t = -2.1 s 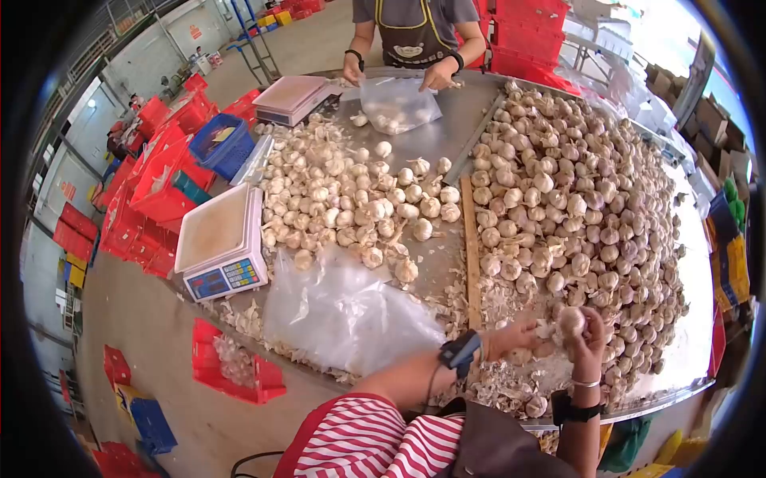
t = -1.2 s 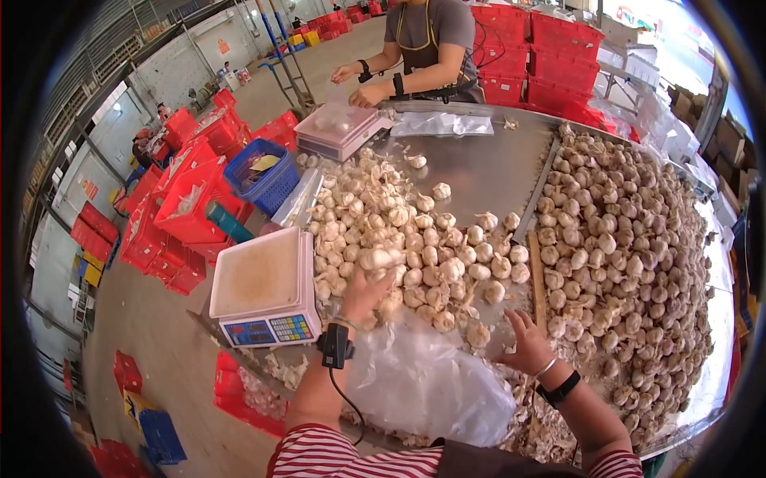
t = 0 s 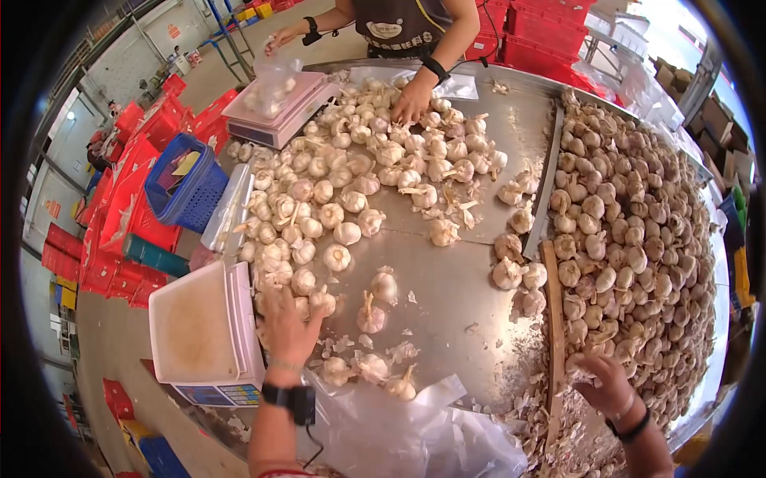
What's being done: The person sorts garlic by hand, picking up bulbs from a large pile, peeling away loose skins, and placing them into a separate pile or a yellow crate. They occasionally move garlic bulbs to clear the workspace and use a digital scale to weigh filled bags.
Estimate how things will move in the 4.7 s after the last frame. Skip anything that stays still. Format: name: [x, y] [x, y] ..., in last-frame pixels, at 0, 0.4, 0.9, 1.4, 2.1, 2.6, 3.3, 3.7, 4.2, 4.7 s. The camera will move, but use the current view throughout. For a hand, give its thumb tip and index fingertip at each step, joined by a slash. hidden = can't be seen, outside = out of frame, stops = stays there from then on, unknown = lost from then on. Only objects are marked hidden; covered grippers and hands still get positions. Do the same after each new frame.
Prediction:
garlic bulb: hidden hidden hidden hidden hidden hidden hidden hidden [614, 455] [552, 352]
garlic bulb: hidden hidden hidden hidden hidden hidden hidden [636, 447] [643, 449] [543, 340]
left hand: [321, 307]/[287, 280] [344, 270]/[311, 244] [493, 222]/[475, 186] [456, 289]/[447, 267] [679, 351]/[688, 307] [679, 330]/[680, 290] [606, 441]/[629, 409] [601, 446]/[614, 431] [619, 450]/[620, 443] [555, 347]/[550, 333]
right hand: [577, 389]/[579, 368] outside/[611, 471] [602, 477]/[612, 469] outside/[611, 476] [691, 365]/[713, 334] [683, 348]/[700, 304] [616, 460]/[641, 425] [625, 457]/[641, 447] [633, 461]/[647, 445] [630, 434]/[643, 417]

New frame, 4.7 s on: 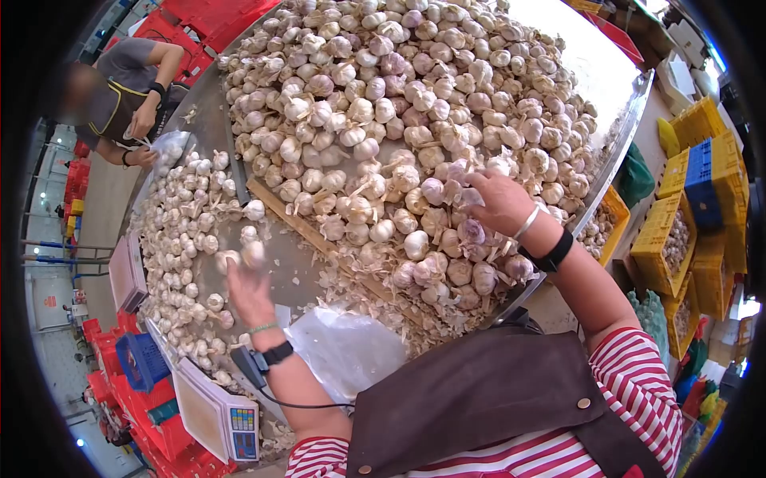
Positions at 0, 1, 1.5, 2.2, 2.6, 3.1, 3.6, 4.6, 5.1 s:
handful of garlic bulbs: hidden [404, 299] [318, 290] hidden hidden hidden hidden hidden hidden
pinkish garlic bulb: hidden hidden hidden hidden [454, 181] [379, 275] [389, 264] hidden hidden
garlic bulb: hidden hidden hidden hidden hidden hidden [431, 229] [400, 261] hidden
left hand: [232, 257]/[239, 247] [390, 276]/[414, 275] [288, 282]/[314, 259] [398, 238]/[382, 210] [393, 236]/[378, 218] [389, 266]/[386, 262] [371, 264]/[386, 240] [371, 249]/[404, 243] [401, 270]/[397, 258]
right hand: [470, 207]/[467, 179] [514, 234]/[517, 222] [392, 240]/[380, 206] [417, 212]/[408, 198] [456, 207]/[439, 173] [416, 221]/[407, 209] [445, 202]/[419, 237] [497, 248]/[494, 210] [582, 247]/[595, 223]

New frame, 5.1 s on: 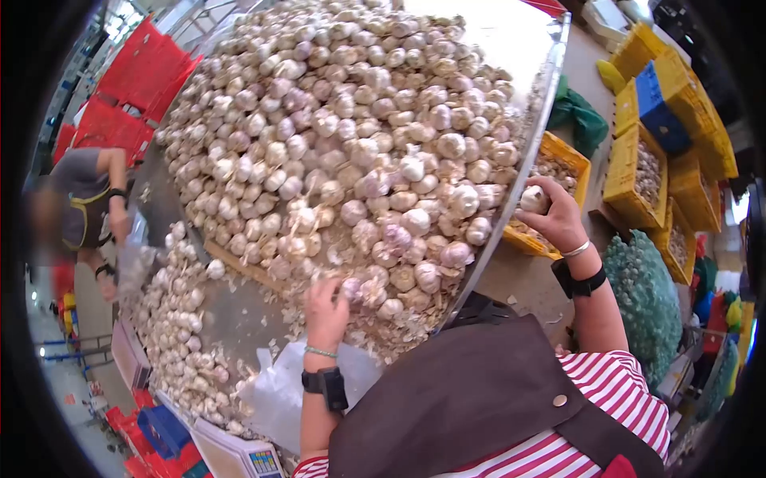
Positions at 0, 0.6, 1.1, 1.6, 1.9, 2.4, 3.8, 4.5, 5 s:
white garlic bulb: [534, 200] [416, 269] [419, 273] [413, 280] [391, 275] [218, 273] hidden hidden hidden
purple garlic bulb: hidden [396, 236] [396, 236] [396, 236] [396, 236] [396, 236] [396, 236] [393, 235] [454, 237]
left hand: [344, 291]/[338, 280] [437, 286]/[412, 237] [429, 289]/[418, 250] [430, 288]/[413, 253] [412, 284]/[391, 253] [237, 279]/[229, 274] [323, 279]/[358, 271] [298, 297]/[291, 285] [376, 295]/[366, 275]
right hand: [516, 216]/[524, 187] [444, 289]/[428, 231] [431, 278]/[410, 251] [434, 278]/[411, 257] [439, 274]/[412, 266] [524, 190]/[527, 168] [386, 230]/[387, 213] [401, 254]/[385, 226] [479, 230]/[441, 214]

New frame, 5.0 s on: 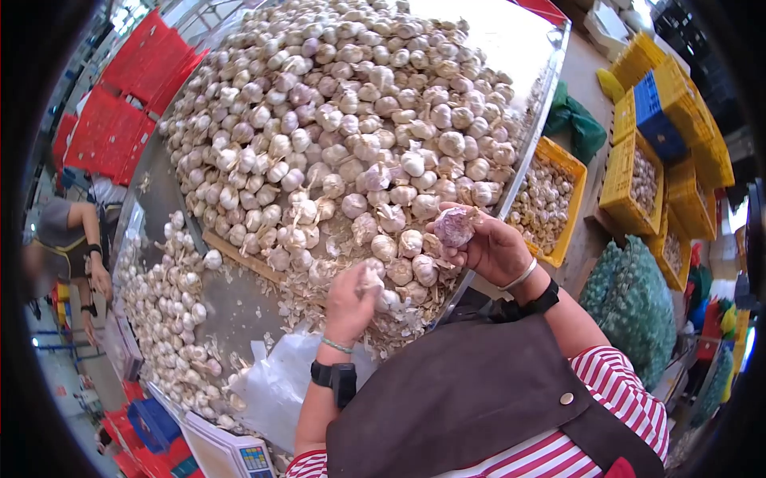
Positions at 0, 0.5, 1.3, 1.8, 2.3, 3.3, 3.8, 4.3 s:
purple garlic bulb: [454, 227] [493, 223] [439, 266] [438, 268] hidden hidden hidden hidden
garlic bulb: [370, 281] [359, 294] hidden hidden hidden hidden hidden hidden
handful of garlic bulbs: hidden hidden hidden hidden hidden [379, 322] [189, 334] hidden
left hand: [374, 286]/[365, 266] [346, 265]/[361, 264] [448, 284]/[436, 251] [446, 285]/[433, 253] [384, 260]/[383, 235] [349, 297]/[400, 290] [198, 319]/[199, 316] [201, 282]/[187, 274]
right hand: [479, 220]/[442, 205] [501, 233]/[493, 205] [454, 250]/[445, 254] [448, 265]/[430, 253] [524, 202]/[510, 190] [403, 320]/[377, 291] [452, 268]/[444, 243] [506, 228]/[481, 213]

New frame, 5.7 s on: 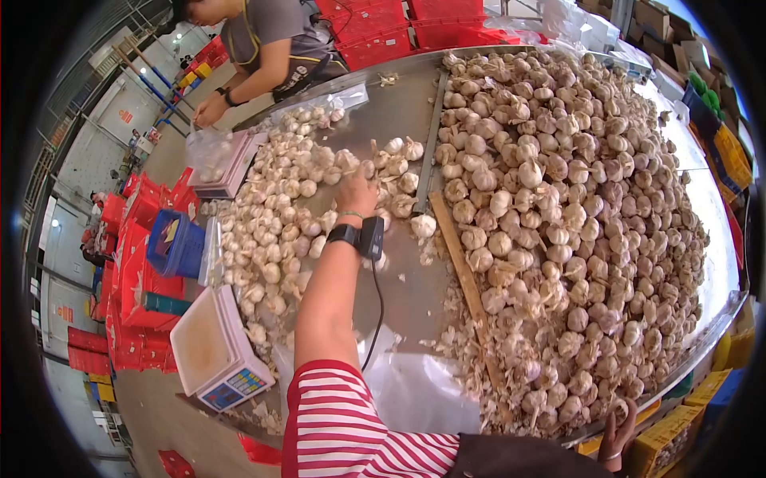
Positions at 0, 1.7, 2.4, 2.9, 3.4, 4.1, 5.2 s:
garlic bulbs with a long stem: hidden [388, 192] [534, 415] outside [623, 447] hidden hidden
bunch of garlic bulbs: hidden hidden hidden hidden hidden [621, 361] [608, 402]
left hand: [376, 184]/[368, 170] [393, 199]/[393, 185] [531, 383]/[568, 402] outside/[609, 464] [629, 359]/[640, 343] [620, 340]/[628, 358] [621, 380]/[625, 382]
right hand: [611, 413]/[625, 398] [598, 400]/[610, 386] [639, 425]/[618, 418] [612, 460]/[587, 449] [635, 454]/[633, 439] [640, 388]/[642, 374] [657, 373]/[664, 360]

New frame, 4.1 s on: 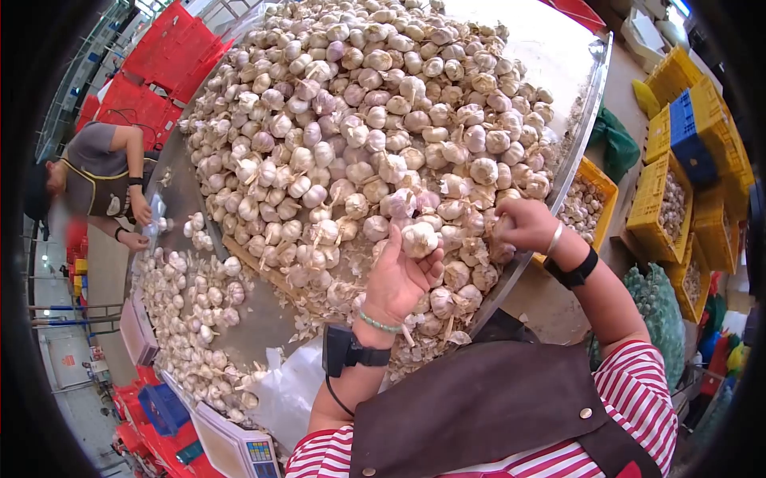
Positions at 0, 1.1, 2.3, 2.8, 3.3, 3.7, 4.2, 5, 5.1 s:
bunch of garlic bulbs: [419, 239] [440, 287] [428, 381] [408, 412] [395, 415] [389, 423] [400, 423] [316, 326] [266, 315]
cream garlic bulb: hidden [498, 190] [448, 343] [431, 385] [413, 388] [406, 395] [423, 396] [442, 346] [501, 311]
left hand: [391, 226]/[428, 228] [427, 259]/[456, 248] [434, 349]/[461, 338] [423, 386]/[439, 369] [401, 382]/[427, 376] [392, 393]/[418, 383] [411, 397]/[432, 388] [292, 322]/[305, 311] [245, 311]/[252, 305]
right hand: [505, 228]/[499, 213] [504, 203]/[505, 182] [458, 356]/[451, 329] [451, 392]/[439, 377] [434, 395]/[423, 380] [428, 407]/[415, 390] [442, 387]/[434, 384] [440, 359]/[434, 344] [501, 322]/[492, 312]

